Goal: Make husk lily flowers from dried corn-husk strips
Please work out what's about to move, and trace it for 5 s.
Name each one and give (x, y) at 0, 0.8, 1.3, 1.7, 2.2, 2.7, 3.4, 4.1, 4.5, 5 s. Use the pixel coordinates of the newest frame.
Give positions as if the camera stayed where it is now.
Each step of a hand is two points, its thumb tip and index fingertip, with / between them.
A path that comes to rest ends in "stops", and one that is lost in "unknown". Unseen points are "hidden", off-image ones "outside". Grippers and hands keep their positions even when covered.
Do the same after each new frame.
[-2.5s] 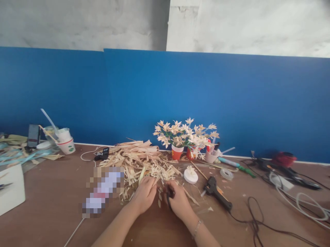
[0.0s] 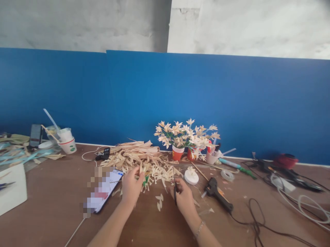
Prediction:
black-handled scissors: (175, 187) (180, 186) (184, 184) (182, 185) (183, 183) (179, 186) (178, 186) (179, 187) (171, 192) (174, 189)
short husk scrap: hidden hidden hidden (174, 170) (171, 178) hidden hidden hidden hidden hidden
wide pale husk strip: hidden hidden hidden hidden hidden hidden (156, 150) (172, 174) (163, 176) (163, 178)
left hand: (142, 172)/(141, 170) (143, 174)/(146, 175) (171, 173)/(170, 175) (170, 167)/(171, 168) (167, 181)/(173, 184) (147, 158)/(152, 154) (153, 149)/(155, 149) (164, 180)/(171, 179) (163, 173)/(162, 169) (161, 177)/(162, 169)
right hand: (171, 188)/(172, 183) (175, 183)/(177, 180) (178, 182)/(179, 180) (177, 182)/(178, 181) (174, 182)/(178, 177) (174, 183)/(176, 180) (173, 183)/(175, 181) (173, 183)/(176, 176) (164, 190)/(165, 188) (166, 185)/(168, 188)

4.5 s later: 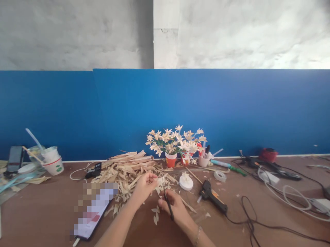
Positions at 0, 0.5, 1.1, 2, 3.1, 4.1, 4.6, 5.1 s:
black-handled scissors: (167, 201) (170, 198) (178, 191) (163, 202) (163, 206) (161, 211) (161, 214) (161, 214)
wide pale husk strip: (157, 185) (157, 188) (161, 184) (146, 188) (145, 188) (142, 189) stops
left hand: (157, 182)/(157, 179) (156, 187)/(156, 179) (157, 187)/(157, 191) (152, 185)/(151, 189) (148, 182)/(148, 186) (148, 183)/(147, 187) (150, 187)/(148, 193) (148, 188)/(147, 192)
right hand: (160, 201)/(161, 198) (161, 195)/(164, 197) (170, 188)/(173, 184) (156, 205)/(159, 206) (154, 209)/(159, 215) (156, 221)/(158, 224) (158, 226)/(162, 229) (157, 227)/(161, 227)

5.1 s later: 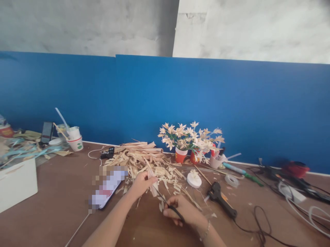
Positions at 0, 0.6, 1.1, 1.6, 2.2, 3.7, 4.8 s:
black-handled scissors: (167, 204) (167, 206) (167, 205) (169, 202) (168, 201) (173, 200) (172, 203)
wide pale husk strip: (151, 180) (151, 178) (151, 177) (150, 175) (149, 175) (148, 174) (151, 178)
left hand: (157, 178)/(154, 181) (156, 176)/(154, 179) (156, 175)/(154, 177) (155, 172)/(154, 174) (154, 171)/(153, 173) (152, 172)/(149, 167) (157, 179)/(155, 173)
right hand: (162, 214)/(165, 215) (162, 216)/(165, 218) (162, 214)/(165, 217) (162, 212)/(165, 213) (161, 208)/(164, 211) (169, 210)/(170, 211) (169, 214)/(170, 214)

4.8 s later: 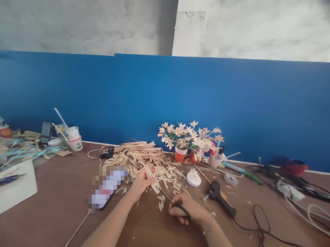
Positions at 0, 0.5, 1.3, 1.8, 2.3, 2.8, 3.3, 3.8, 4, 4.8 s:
black-handled scissors: (172, 202) (172, 201) (172, 202) (171, 204) (171, 204) (173, 196) (175, 189) (173, 185) (173, 179) (173, 179)
wide pale husk strip: (151, 177) (150, 176) (150, 176) (152, 179) (153, 179) (148, 174) (152, 179) (154, 180) (156, 183) hidden
left hand: (157, 179)/(155, 172) (156, 177)/(154, 172) (155, 178)/(154, 172) (159, 183)/(158, 176) (159, 183)/(158, 176) (154, 175)/(153, 170) (157, 177)/(155, 172) (158, 178)/(155, 173) (159, 179)/(157, 174) (149, 176)/(151, 166)
right hand: (169, 212)/(170, 213) (168, 211)/(170, 213) (170, 212)/(171, 214) (170, 215)/(171, 217) (170, 215)/(170, 217) (168, 202)/(170, 202) (172, 195)/(175, 188) (173, 186)/(174, 185) (165, 188)/(166, 196) (168, 198)/(165, 199)

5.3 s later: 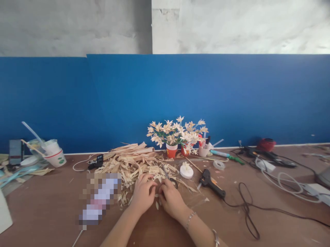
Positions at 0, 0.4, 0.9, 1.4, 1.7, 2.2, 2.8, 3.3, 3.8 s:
left hand: (152, 187)/(158, 186) (154, 190)/(157, 190) (156, 187)/(159, 189) (157, 188)/(159, 191) (156, 189)/(158, 193) (155, 185)/(157, 189) (157, 187)/(159, 191) (154, 188)/(156, 191) (153, 186)/(155, 189)
right hand: (163, 194)/(159, 195) (163, 189)/(160, 191) (163, 188)/(161, 189) (163, 189)/(161, 192) (164, 189)/(163, 192) (167, 186)/(165, 186) (165, 187)/(163, 189) (167, 187)/(164, 189) (167, 193)/(162, 191)

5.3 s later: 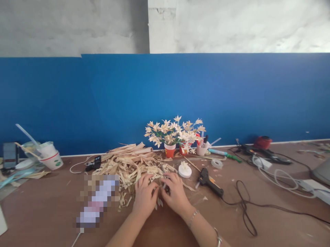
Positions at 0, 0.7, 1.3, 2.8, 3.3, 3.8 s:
right hand: (166, 187)/(161, 183) (164, 188)/(162, 189) (165, 188)/(158, 187) (164, 189)/(163, 193) stops

